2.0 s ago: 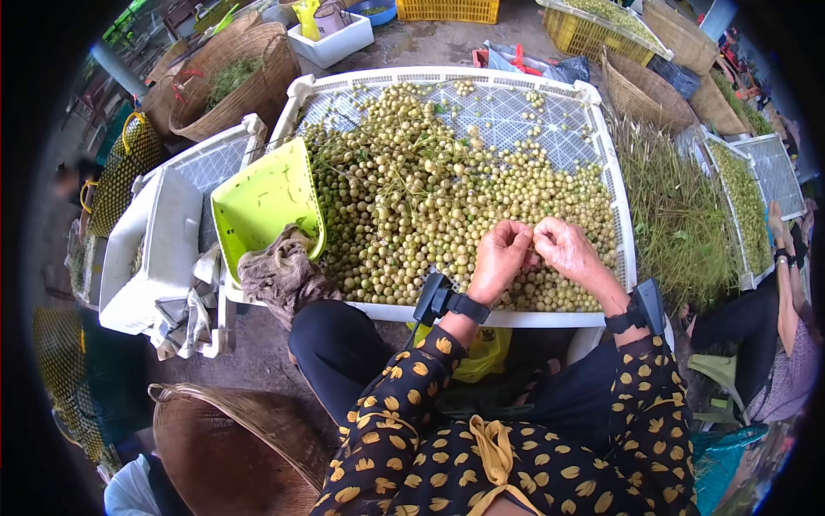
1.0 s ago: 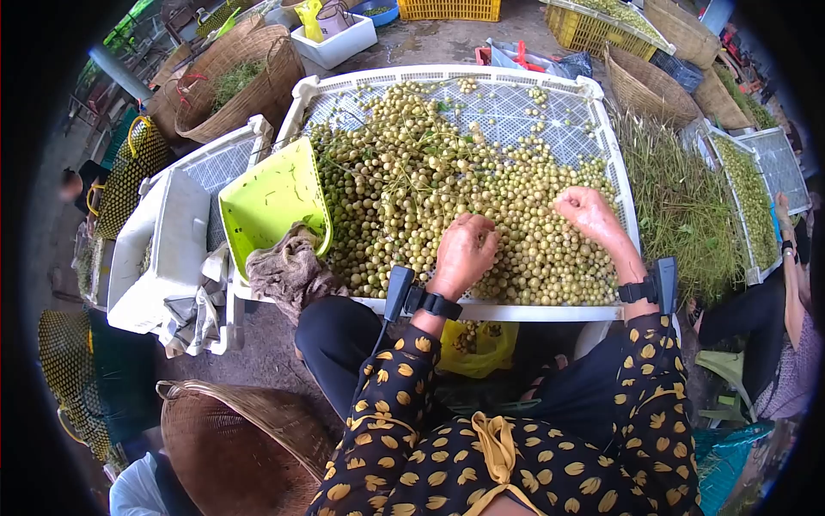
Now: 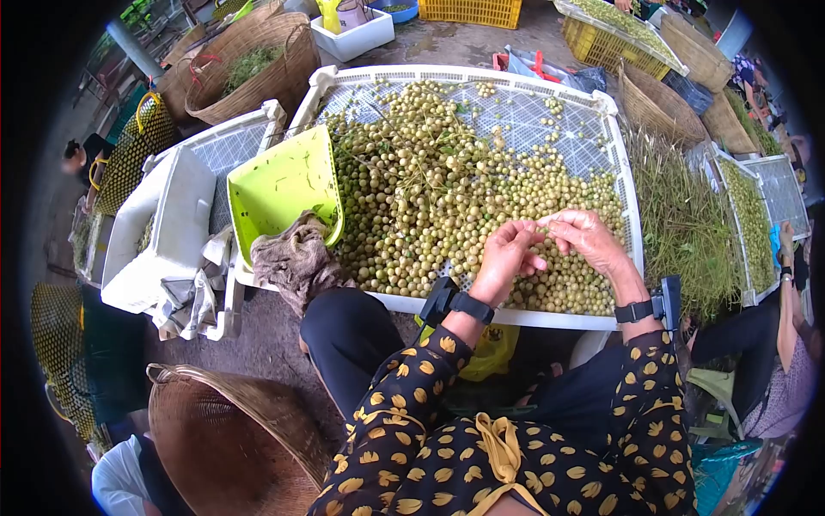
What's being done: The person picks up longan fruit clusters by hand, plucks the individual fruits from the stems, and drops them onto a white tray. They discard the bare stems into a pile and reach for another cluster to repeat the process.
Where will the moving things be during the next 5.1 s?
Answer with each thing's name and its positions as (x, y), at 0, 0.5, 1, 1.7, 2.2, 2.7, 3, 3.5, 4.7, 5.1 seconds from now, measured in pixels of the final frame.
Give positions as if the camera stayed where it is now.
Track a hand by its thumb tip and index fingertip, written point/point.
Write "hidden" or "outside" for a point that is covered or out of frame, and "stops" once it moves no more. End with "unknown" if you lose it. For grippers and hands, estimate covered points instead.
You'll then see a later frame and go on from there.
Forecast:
small longan sprig: (539, 228) (563, 246) hidden hidden hidden hidden hidden hidden hidden hidden
thin longan stem with fruits: hidden hidden hidden hidden (432, 139) (485, 120) (506, 166) (515, 211) (521, 196) (516, 194)
left hand: (531, 225)/(538, 230) (557, 238)/(556, 239) (649, 296)/(647, 294) (477, 207)/(471, 205) (429, 135)/(448, 144) (478, 107)/(489, 115) (511, 156)/(513, 175) (509, 184)/(507, 208) (518, 178)/(511, 189) (516, 167)/(521, 184)
right hand: (551, 224)/(542, 226) (572, 243)/(568, 244) (687, 247)/(683, 238) (662, 207)/(665, 205) (561, 220)/(560, 219) (577, 209)/(576, 210) (598, 190)/(598, 163) (536, 222)/(537, 211) (538, 208)/(536, 199) (561, 207)/(555, 199)

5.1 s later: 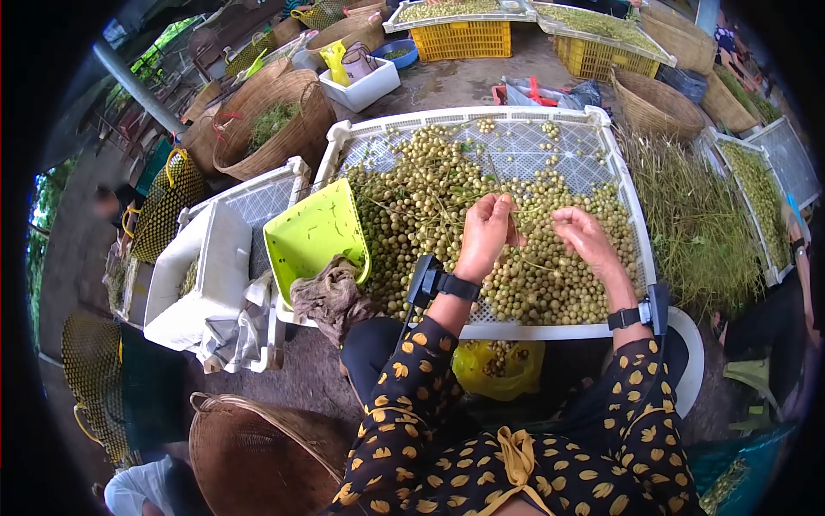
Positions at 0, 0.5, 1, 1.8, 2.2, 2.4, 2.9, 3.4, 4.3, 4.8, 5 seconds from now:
thin longan stem with fruits: (512, 219) (502, 219) (469, 203) (499, 235) (495, 226) (487, 222) (469, 215) (479, 218) (492, 224) (501, 216) (500, 213)
left hand: (507, 196)/(515, 210) (488, 190)/(498, 204) (452, 185)/(465, 195) (500, 231)/(502, 235) (498, 224)/(501, 233) (493, 221)/(494, 231) (463, 206)/(468, 213) (472, 207)/(477, 213) (483, 207)/(486, 210) (485, 207)/(489, 210) (490, 209)/(493, 209)
right hand: (557, 225)/(553, 219) (536, 233)/(538, 246) (554, 223)/(546, 236) (546, 225)/(543, 229) (554, 212)/(548, 215) (544, 215)/(540, 216) (549, 220)/(558, 194) (523, 233)/(519, 229) (506, 239)/(501, 239) (531, 221)/(526, 223) (537, 217)/(536, 212)

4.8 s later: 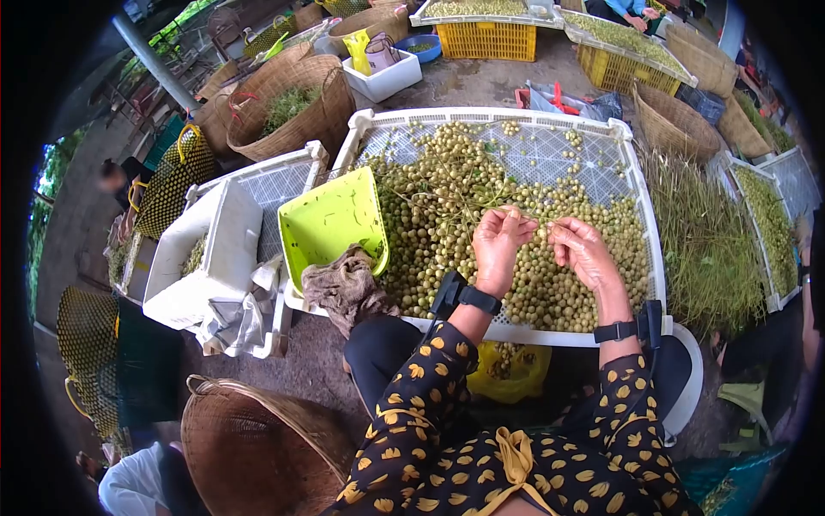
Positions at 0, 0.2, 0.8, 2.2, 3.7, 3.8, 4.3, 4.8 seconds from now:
thin longan stem with fruits: (528, 219) (527, 216) (506, 208) (504, 214) hidden hidden hidden hidden
long leafy longan branch: hidden hidden hidden hidden (483, 184) (486, 182) (540, 201) (571, 234)
left hand: (513, 209)/(517, 213) (519, 212)/(521, 212) (499, 202)/(502, 204) (504, 208)/(508, 212) (497, 204)/(491, 205) (494, 208)/(489, 208) (536, 207)/(536, 205) (562, 237)/(567, 240)
right hand: (557, 228)/(551, 228) (563, 223)/(562, 218) (580, 224)/(590, 205) (577, 223)/(577, 211) (665, 221)/(659, 213) (650, 225)/(642, 220) (615, 229)/(615, 221) (580, 249)/(582, 238)

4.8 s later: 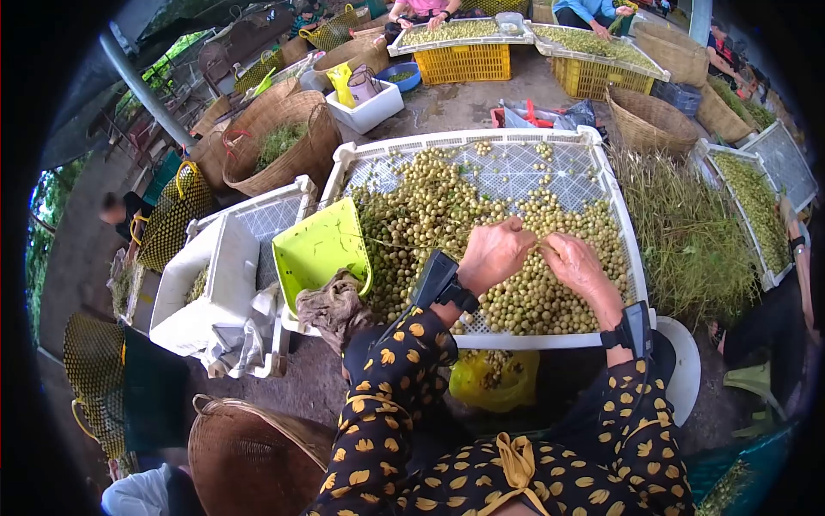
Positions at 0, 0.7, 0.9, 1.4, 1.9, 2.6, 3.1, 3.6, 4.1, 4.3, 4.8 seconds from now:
long leafy longan branch: (534, 240) (492, 214) (500, 215) (495, 209) (427, 216) (440, 210) (452, 221) (445, 206) (442, 217) (451, 218) (451, 221)
left hand: (524, 244)/(529, 246) (488, 220)/(493, 218) (494, 221)/(497, 220) (489, 221)/(493, 222) (412, 190)/(423, 191) (441, 199)/(448, 209) (457, 214)/(457, 213) (446, 204)/(447, 205) (460, 217)/(462, 222) (466, 222)/(466, 225) (455, 217)/(461, 228)
right hand: (545, 253)/(547, 242) (577, 237)/(581, 231) (565, 245)/(579, 207) (565, 235)/(558, 227) (497, 236)/(499, 225) (451, 240)/(455, 234) (459, 238)/(463, 226) (470, 225)/(469, 227) (461, 225)/(461, 228) (468, 227)/(467, 228) (473, 226)/(471, 234)

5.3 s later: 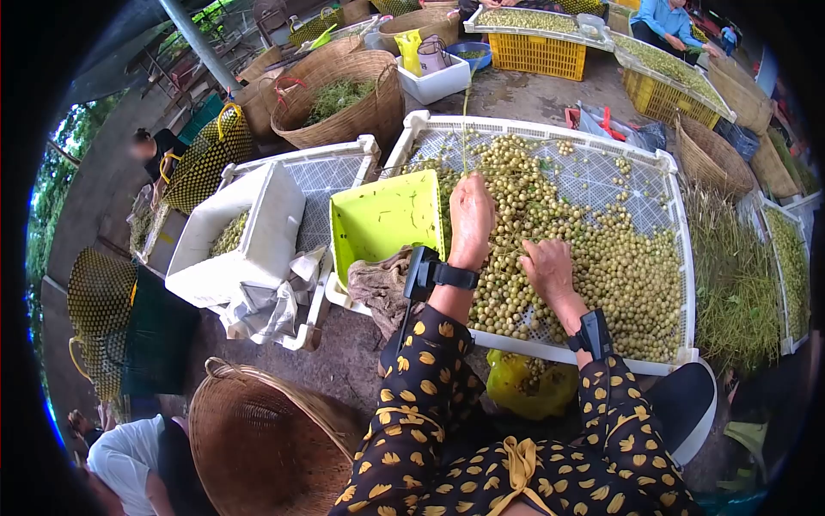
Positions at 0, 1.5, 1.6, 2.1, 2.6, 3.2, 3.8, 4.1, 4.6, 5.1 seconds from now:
long leafy longan branch: (467, 165) (589, 208) (592, 213) (577, 202) (560, 194) (582, 211) (561, 202) stops
left hand: (473, 173)/(480, 197) (594, 225)/(595, 235) (598, 228)/(600, 241) (590, 213)/(594, 225) (567, 198)/(574, 210) (587, 218)/(586, 223) (567, 205)/(575, 215) (568, 210)/(574, 219) (574, 211)/(579, 223) (566, 210)/(571, 225)
right hand: (526, 257)/(529, 244) (620, 237)/(616, 232) (620, 237)/(608, 235) (639, 232)/(622, 246) (641, 242)/(650, 253) (598, 242)/(591, 236) (591, 233)/(581, 234) (589, 234)/(584, 233) (601, 234)/(589, 235) (575, 247)/(568, 245)

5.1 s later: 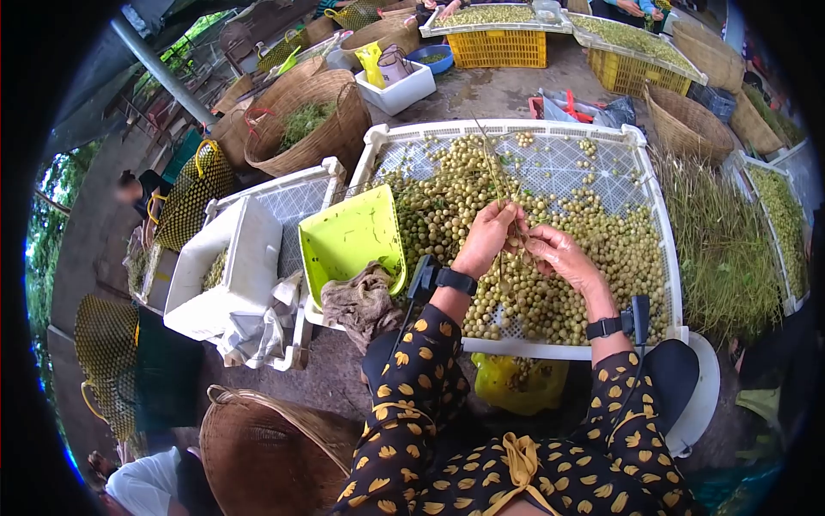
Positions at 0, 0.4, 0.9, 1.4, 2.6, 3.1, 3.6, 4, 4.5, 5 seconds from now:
long leafy longan branch: (504, 200) (518, 204) (501, 196) (493, 192) (498, 195) (491, 193) (515, 202) (523, 203) (476, 190) (489, 199)
left hand: (513, 205)/(521, 219) (521, 207)/(527, 222) (508, 199)/(517, 210) (500, 192)/(510, 203) (498, 193)/(509, 205) (497, 191)/(506, 201) (519, 208)/(526, 217) (522, 213)/(525, 217) (481, 187)/(489, 194) (493, 192)/(503, 201)
right hand: (528, 241)/(523, 239) (540, 241)/(531, 235) (536, 243)/(534, 245) (557, 227)/(557, 226) (540, 240)/(530, 239) (533, 232)/(529, 235) (530, 228)/(536, 229) (531, 231)/(536, 230) (565, 214)/(559, 215) (529, 240)/(532, 227)

